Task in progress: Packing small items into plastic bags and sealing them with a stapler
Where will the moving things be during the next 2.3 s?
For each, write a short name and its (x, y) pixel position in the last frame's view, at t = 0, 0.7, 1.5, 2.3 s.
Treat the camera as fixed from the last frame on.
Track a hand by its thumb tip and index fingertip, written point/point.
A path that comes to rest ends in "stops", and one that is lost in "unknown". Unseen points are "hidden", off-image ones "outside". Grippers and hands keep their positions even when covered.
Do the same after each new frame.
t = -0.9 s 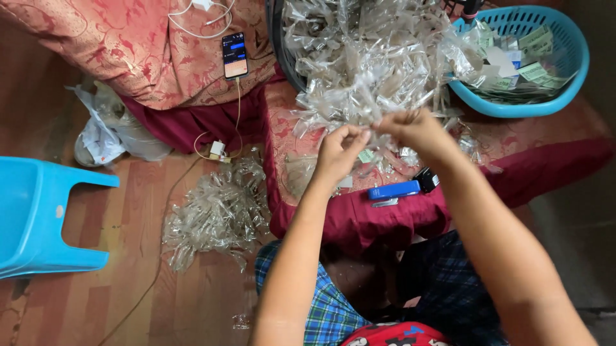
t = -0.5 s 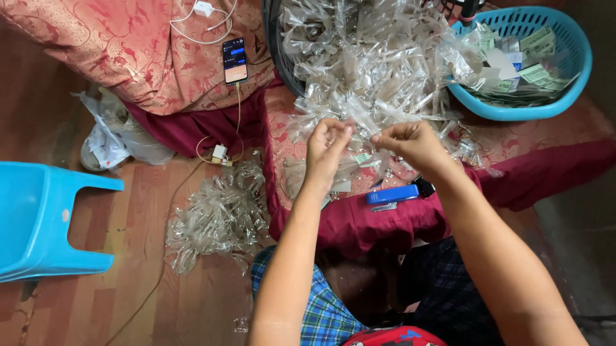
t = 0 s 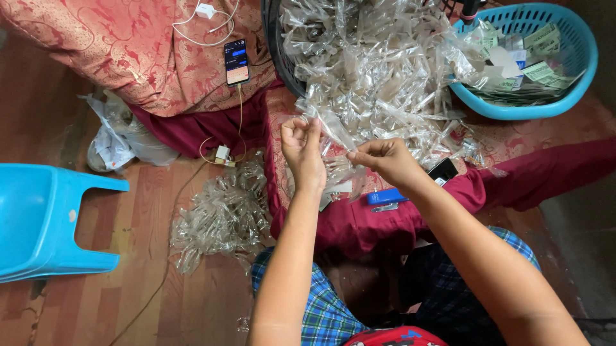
small clear plastic bag: (333, 129) (342, 138) (329, 118) (356, 124)
left hand: (318, 119)/(304, 125) (348, 127)/(339, 120) (342, 122)/(312, 94) (338, 125)/(342, 124)
right hand: (347, 158)/(349, 156) (347, 158)/(351, 162) (334, 111)/(338, 107) (380, 130)/(382, 129)

